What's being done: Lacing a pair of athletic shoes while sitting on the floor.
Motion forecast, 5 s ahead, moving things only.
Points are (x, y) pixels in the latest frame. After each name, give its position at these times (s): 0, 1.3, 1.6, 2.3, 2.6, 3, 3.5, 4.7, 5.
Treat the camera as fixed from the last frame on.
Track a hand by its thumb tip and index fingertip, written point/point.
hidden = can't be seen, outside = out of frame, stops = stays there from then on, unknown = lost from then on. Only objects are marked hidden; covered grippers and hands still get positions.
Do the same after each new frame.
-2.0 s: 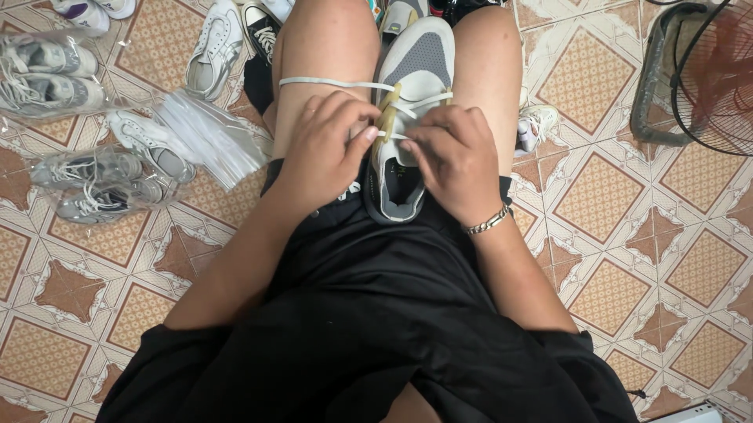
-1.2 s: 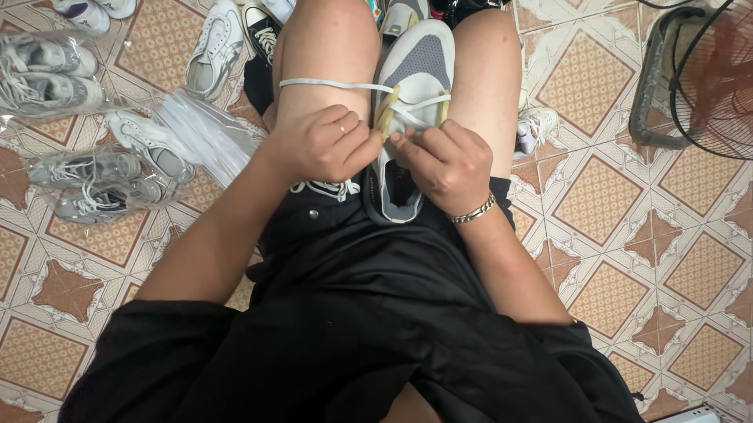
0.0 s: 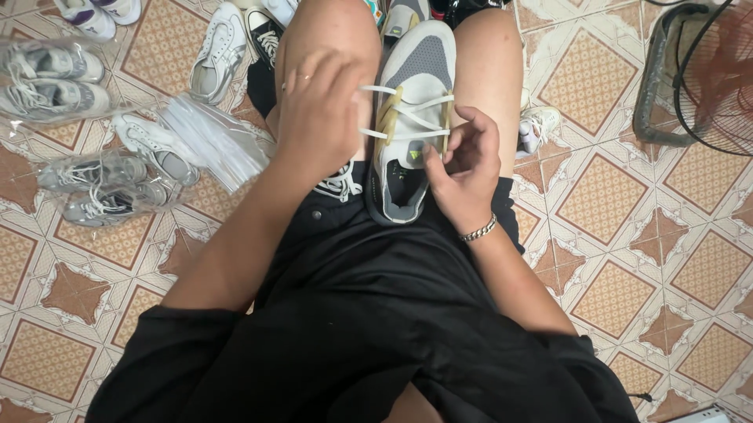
white shoelace: (400, 114) hidden (355, 93) (357, 99) (360, 99) (357, 100) (355, 98) (443, 119) (443, 119)
right hand: (423, 149)/(459, 110) (440, 138)/(462, 107) (433, 111)/(455, 87) (461, 131)/(461, 118) (461, 132)/(461, 117) (463, 133)/(462, 124) (463, 129)/(463, 121) (712, 194)/(684, 187) (746, 221)/(707, 219)

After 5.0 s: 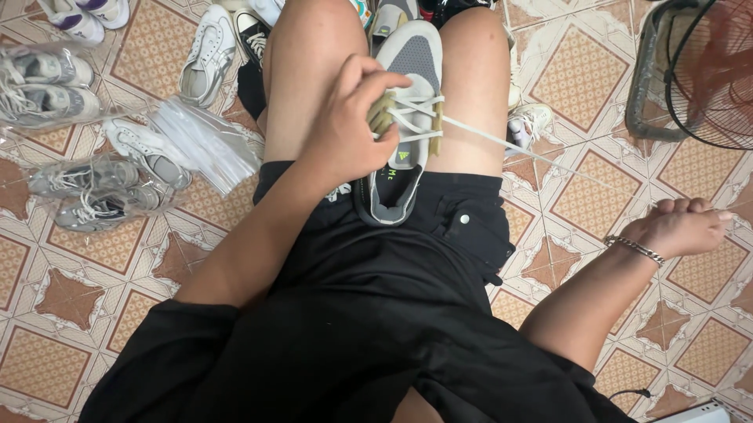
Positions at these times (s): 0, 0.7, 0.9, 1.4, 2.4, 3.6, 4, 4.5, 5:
white shoelace: (438, 118) (391, 119) (382, 117) (381, 123) (380, 122) (391, 122) (387, 122) (348, 125) (387, 117)
left hand: (397, 128)/(411, 89) (360, 131)/(363, 121) (353, 131)/(357, 122) (347, 128)/(356, 124) (351, 121)/(358, 125) (334, 114)/(335, 105) (341, 120)/(332, 130) (102, 200)/(151, 241) (360, 155)/(362, 147)
right hand: (740, 215)/(701, 214) (425, 129)/(425, 122) (388, 126)/(383, 117) (369, 127)/(384, 102) (366, 130)/(386, 95) (412, 139)/(445, 112) (413, 142)/(439, 115) (415, 146)/(438, 127) (429, 151)/(435, 140)

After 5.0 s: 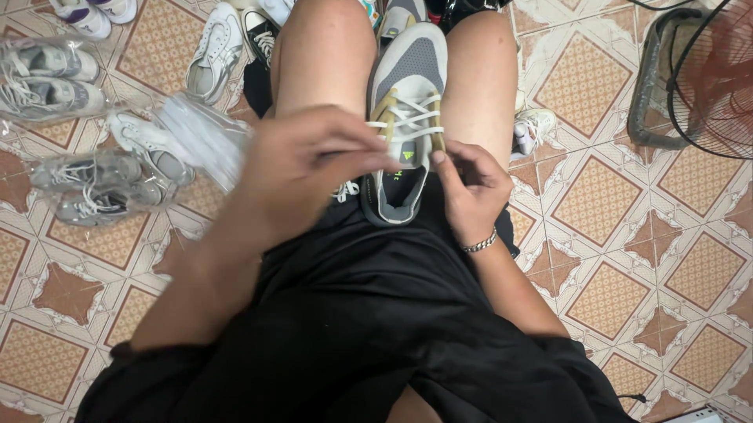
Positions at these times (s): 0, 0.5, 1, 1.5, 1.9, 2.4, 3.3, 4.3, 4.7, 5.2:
white shoelace: (406, 121) (418, 117) (417, 117) (429, 134) (419, 126) (419, 131) (416, 120) (412, 127) stops
left hand: (378, 158)/(380, 150) (435, 149)/(430, 149) (433, 146)/(425, 148) (417, 153)/(432, 127) (387, 157)/(371, 129) (356, 131)/(330, 158) (402, 189)/(388, 195) (392, 173)/(369, 186) (382, 145)/(376, 170) (365, 134)/(364, 162)
right hand: (439, 155)/(445, 144) (451, 157)/(454, 148) (442, 159)/(448, 147) (471, 140)/(463, 143) (612, 136)/(598, 143) (515, 187)/(524, 180) (373, 198)/(388, 110) (401, 172)/(388, 161) (438, 121)/(435, 106) (466, 137)/(482, 107)

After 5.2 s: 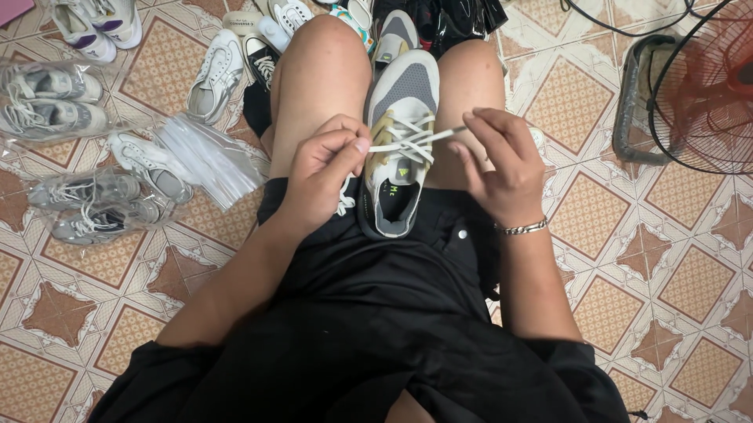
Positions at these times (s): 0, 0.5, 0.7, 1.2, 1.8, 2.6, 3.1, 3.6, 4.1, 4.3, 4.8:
left hand: (361, 144)/(361, 171) (350, 127)/(363, 158) (364, 136)/(393, 138) (391, 160)/(405, 131) (371, 145)/(375, 131) (401, 166)/(416, 132) (406, 165)/(403, 117) (400, 164)/(396, 147) (399, 159)/(378, 153) (400, 160)/(377, 156) (382, 160)/(358, 160)
right hand: (455, 147)/(469, 119) (451, 167)/(467, 143) (439, 165)/(455, 163) (428, 165)/(433, 135) (478, 163)/(465, 154) (421, 144)/(419, 129) (413, 160)/(418, 131) (413, 167)/(406, 156) (410, 178)/(414, 164) (409, 173)/(411, 170) (432, 178)/(447, 180)

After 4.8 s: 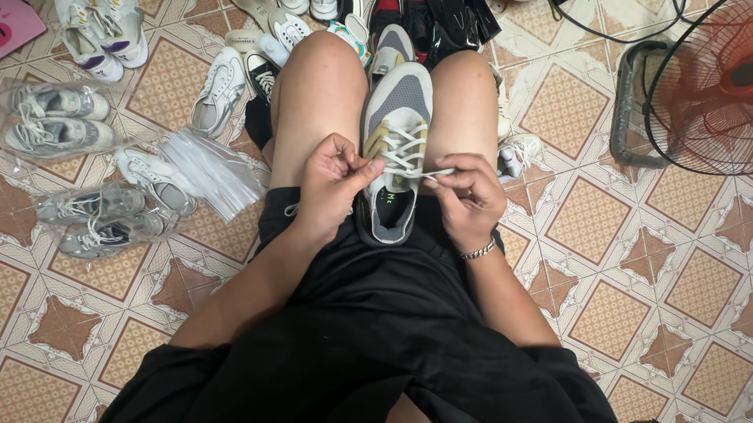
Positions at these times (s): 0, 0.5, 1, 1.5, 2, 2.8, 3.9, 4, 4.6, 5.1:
grey and white sneaker with yellow side panels: (394, 152) (396, 149) (397, 146) (396, 147) (397, 145) (536, 116) (555, 121) (558, 118) (552, 67) (552, 67)
white shoelace: (402, 159) (402, 156) (402, 156) (399, 153) (408, 155) (542, 135) (562, 126) (566, 124) (558, 71) (558, 71)
white shoelace: (293, 210) (293, 210) (293, 210) (293, 210) (330, 205) (332, 166) hidden hidden (447, 93) (455, 93)
left hand: (377, 162)/(354, 163) (376, 198)/(388, 139) (384, 173)/(381, 131) (380, 176)/(370, 131) (343, 205)/(322, 208) (343, 158)/(315, 177) unknown
right hand: (428, 180)/(442, 181) (398, 204)/(426, 148) (413, 195)/(428, 144) (409, 184)/(427, 140) (426, 187)/(436, 140) (535, 185)/(583, 133) (555, 142)/(569, 133) (542, 143)/(552, 137) (444, 141)/(442, 116) (630, 73)/(598, 88)

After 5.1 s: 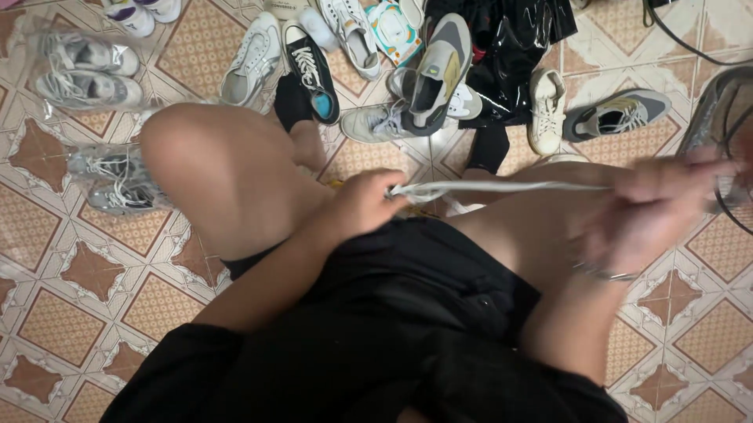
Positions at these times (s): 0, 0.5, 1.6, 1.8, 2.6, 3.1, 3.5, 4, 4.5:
grey and white sneaker with yellow side panels: (438, 74) (428, 78) (293, 177) (306, 202) (260, 226) (285, 209) (295, 205) stops
white shoelace: (494, 187) hidden (390, 153) (344, 195) (300, 184) (281, 185) (295, 183) (281, 196) (271, 218)
left hand: (412, 201)/(404, 194) (407, 150)/(412, 116) (315, 287)/(326, 263) (317, 309)/(324, 277) (233, 245)/(223, 231) (270, 197)/(267, 189) (296, 194)/(291, 187) (265, 196)/(258, 200) (277, 199)/(232, 167)
right hand: (719, 180)/(673, 185) (619, 109)/(615, 99) (382, 154)/(386, 144) (352, 186)/(353, 181) (314, 178)/(315, 179) (297, 180)/(303, 180) (308, 177)/(317, 180) (296, 196)/(296, 184) (261, 175)/(267, 173)

